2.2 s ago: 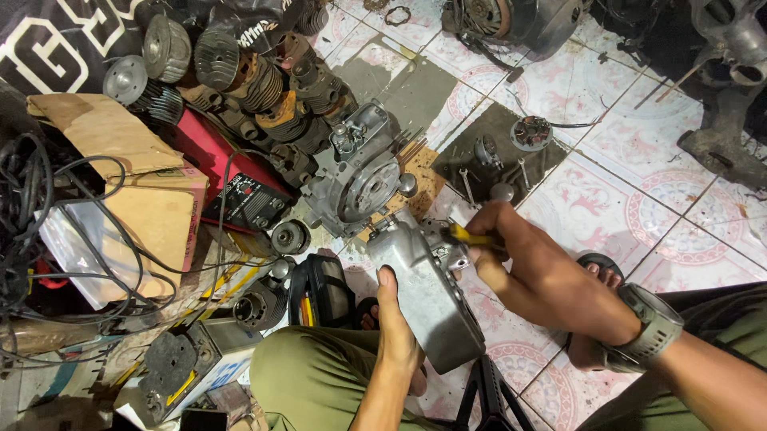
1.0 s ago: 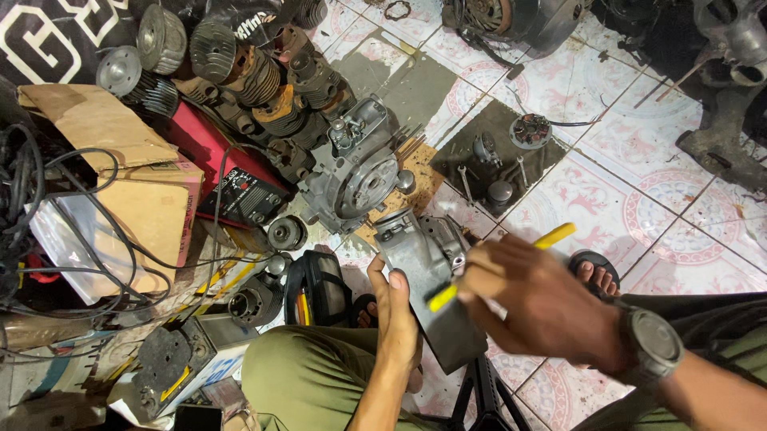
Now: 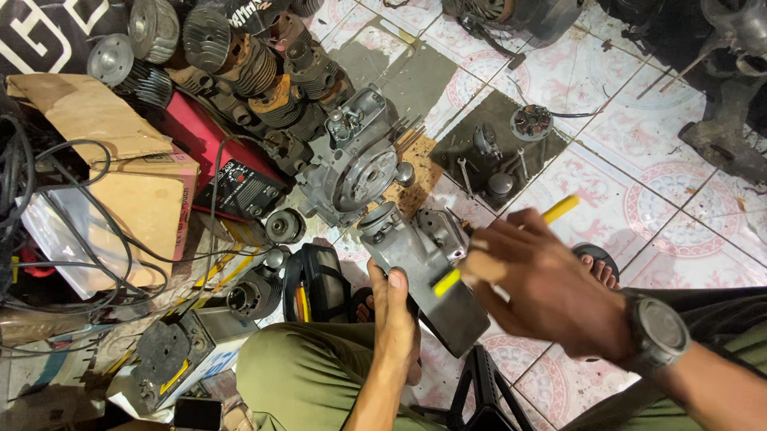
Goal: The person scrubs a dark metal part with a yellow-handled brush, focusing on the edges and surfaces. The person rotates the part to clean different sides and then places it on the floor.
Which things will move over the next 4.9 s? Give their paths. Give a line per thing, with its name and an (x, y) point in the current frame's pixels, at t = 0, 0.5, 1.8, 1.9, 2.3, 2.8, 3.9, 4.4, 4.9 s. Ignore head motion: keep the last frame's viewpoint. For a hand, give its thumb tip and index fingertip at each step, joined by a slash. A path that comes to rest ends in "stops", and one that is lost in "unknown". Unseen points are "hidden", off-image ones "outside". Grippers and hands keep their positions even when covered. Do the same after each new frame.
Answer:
gray metal engine cover: (423, 281) (416, 278) (431, 291) (431, 293) (437, 299) (436, 300) (426, 283) stops
yellow-handled brush: (506, 245) (482, 270) (502, 254) (497, 260) (499, 257) (514, 239) (502, 249) (492, 257) (508, 239)
left hand: (395, 277)/(371, 260) (391, 279)/(372, 264) (398, 281)/(382, 261) (397, 280)/(385, 258) (408, 277)/(412, 247) (405, 278)/(404, 247) (399, 278)/(373, 264) stops
right hand: (477, 278)/(472, 287) (452, 307)/(460, 310) (470, 284)/(472, 291) (470, 295)/(467, 304) (477, 292)/(468, 302) (480, 275)/(489, 281) (462, 284)/(467, 283) (465, 291)/(469, 303) (469, 266)/(481, 274)

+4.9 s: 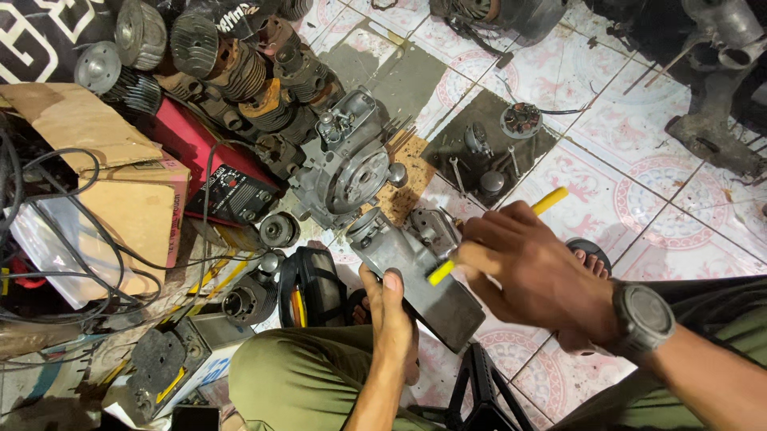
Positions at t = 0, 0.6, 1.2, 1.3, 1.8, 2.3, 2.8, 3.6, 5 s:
gray metal engine cover: (415, 279) (410, 279) (405, 273) (405, 274) (399, 278) (398, 278) (412, 283) (420, 292) (424, 295)
yellow-handled brush: (497, 236) (485, 257) (477, 271) (480, 268) (484, 271) (482, 271) (489, 259) (487, 261) (497, 245)
left hand: (388, 278)/(363, 266) (389, 280)/(364, 266) (384, 280)/(359, 268) (379, 282)/(358, 270) (373, 291)/(353, 274) (370, 289)/(353, 275) (376, 281)/(360, 266) (376, 282)/(373, 267) (382, 276)/(379, 261)
right hand: (460, 263)/(471, 271) (449, 288)/(465, 297) (439, 301)/(465, 311) (440, 298)/(459, 307) (442, 297)/(457, 307) (442, 298)/(457, 308) (454, 287)/(454, 289) (458, 295)/(453, 300) (468, 282)/(462, 283)

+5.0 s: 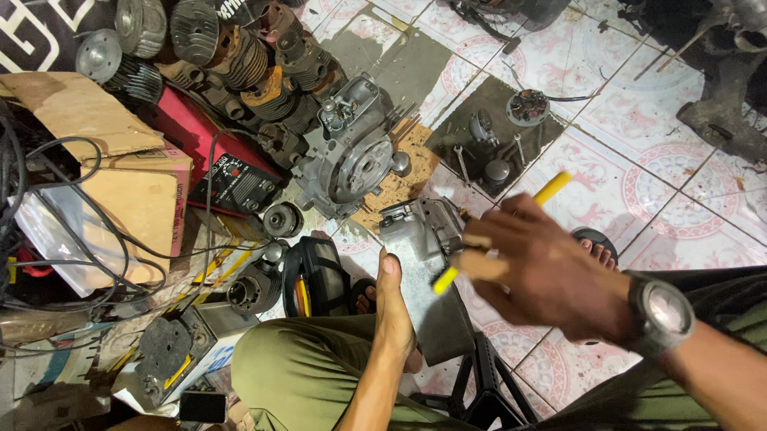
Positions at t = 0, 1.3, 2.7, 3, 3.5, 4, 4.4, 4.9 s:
yellow-handled brush: (501, 232) (507, 226) (501, 227) (502, 226) (488, 248) (502, 226) (500, 229) (484, 251)
right hand: (471, 270)/(465, 271) (475, 267)/(469, 264) (470, 271)/(464, 269) (472, 268)/(464, 262) (461, 292)/(461, 292) (468, 263)/(466, 262) (469, 267)/(469, 267) (452, 292)/(456, 293)

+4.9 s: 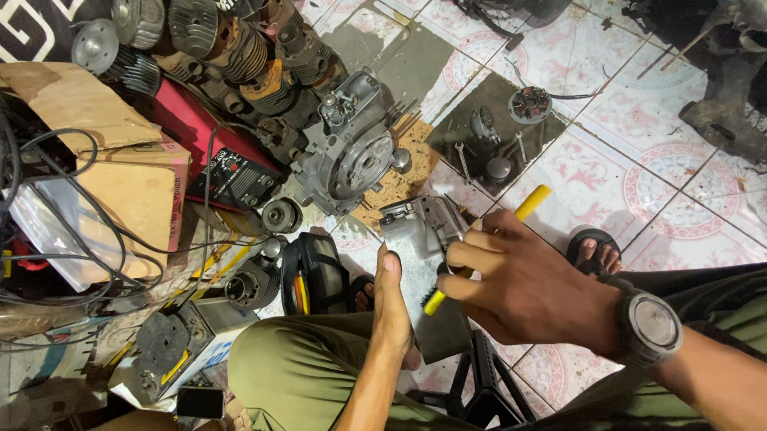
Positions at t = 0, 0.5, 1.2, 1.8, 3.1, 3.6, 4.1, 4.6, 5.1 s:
gray metal engine cover: (425, 281) (425, 281) (426, 280) (421, 278) (410, 264) (410, 265) (405, 265) (406, 266) (413, 269)
yellow-handled brush: (487, 250) (500, 230) (501, 229) (493, 234) (489, 240) (499, 224) (484, 244) (481, 248) (493, 230)
left hand: (385, 261)/(382, 246) (384, 263)/(381, 248) (387, 260)/(380, 246) (382, 263)/(374, 247) (389, 267)/(370, 255) stops
right hand: (453, 292)/(458, 292) (466, 276)/(467, 270) (467, 263)/(465, 263) (460, 270)/(455, 274) (465, 281)/(447, 277) (463, 259)/(459, 254) (457, 283)/(446, 282) (462, 289)/(441, 289) (456, 261)/(451, 263)

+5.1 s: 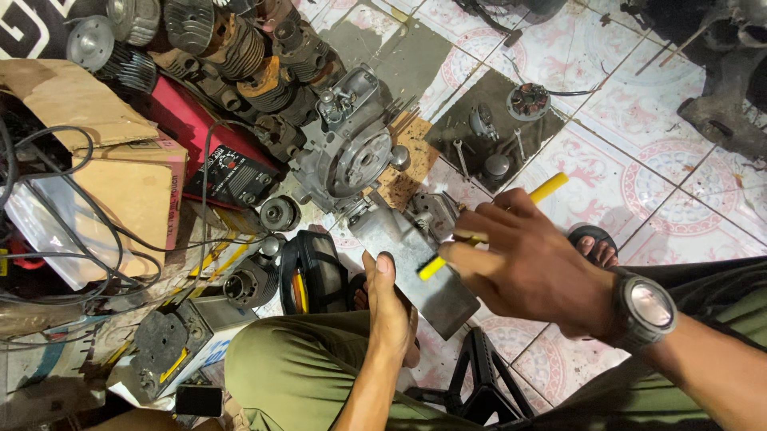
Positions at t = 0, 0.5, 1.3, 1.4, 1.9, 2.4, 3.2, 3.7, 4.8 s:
gray metal engine cover: (412, 266) (410, 266) (405, 263) (402, 262) (406, 263) (398, 262) (391, 263) (395, 267) (388, 264)
yellow-handled brush: (493, 226) (488, 238) (482, 241) (474, 255) (488, 228) (483, 242) (477, 255) (496, 236) (489, 243)
left hand: (380, 264)/(367, 254) (380, 262)/(368, 253) (376, 260)/(366, 251) (375, 260)/(366, 252) (374, 257)/(363, 251) (367, 257)/(374, 237) (359, 259)/(393, 236) (356, 261)/(395, 234) (351, 259)/(381, 232)
right hand: (455, 258)/(451, 259) (458, 276)/(451, 280) (453, 279)/(446, 283) (445, 289)/(438, 294) (454, 272)/(451, 264) (463, 277)/(447, 283) (449, 295)/(442, 295) (464, 269)/(457, 268) (468, 277)/(452, 286)

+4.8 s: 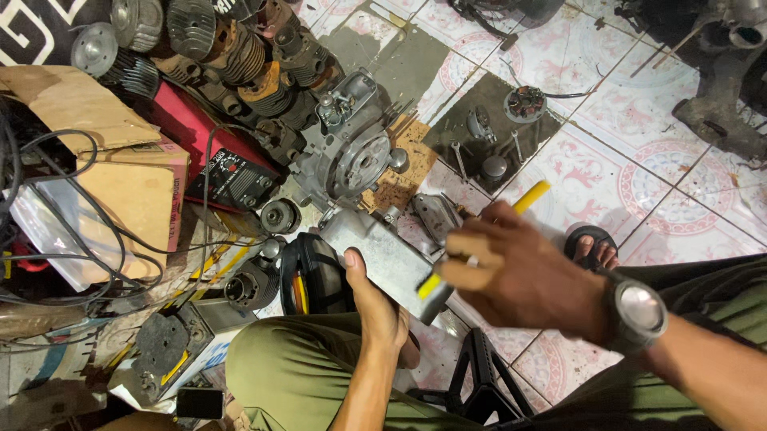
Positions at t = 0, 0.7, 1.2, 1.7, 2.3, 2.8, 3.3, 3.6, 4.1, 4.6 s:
yellow-handled brush: (484, 241) (481, 237) (473, 256) (488, 233) (480, 233) (480, 234) (467, 252) (468, 251) (483, 228) (477, 242)
left hand: (349, 259)/(380, 232) (344, 259)/(375, 233) (342, 254)/(382, 230) (341, 254)/(377, 232) (354, 250)/(381, 239) (360, 247)/(396, 239) (358, 247)/(395, 241) (359, 247)/(398, 238) (360, 245)/(407, 241) (358, 246)/(393, 243)
right hand: (464, 274)/(448, 283) (458, 269)/(451, 278) (456, 292)/(438, 299) (454, 268)/(456, 272) (448, 269)/(446, 278) (448, 273)/(443, 274) (441, 288)/(437, 297) (437, 289)/(433, 292) (446, 263)/(440, 265) (437, 281)/(446, 282)

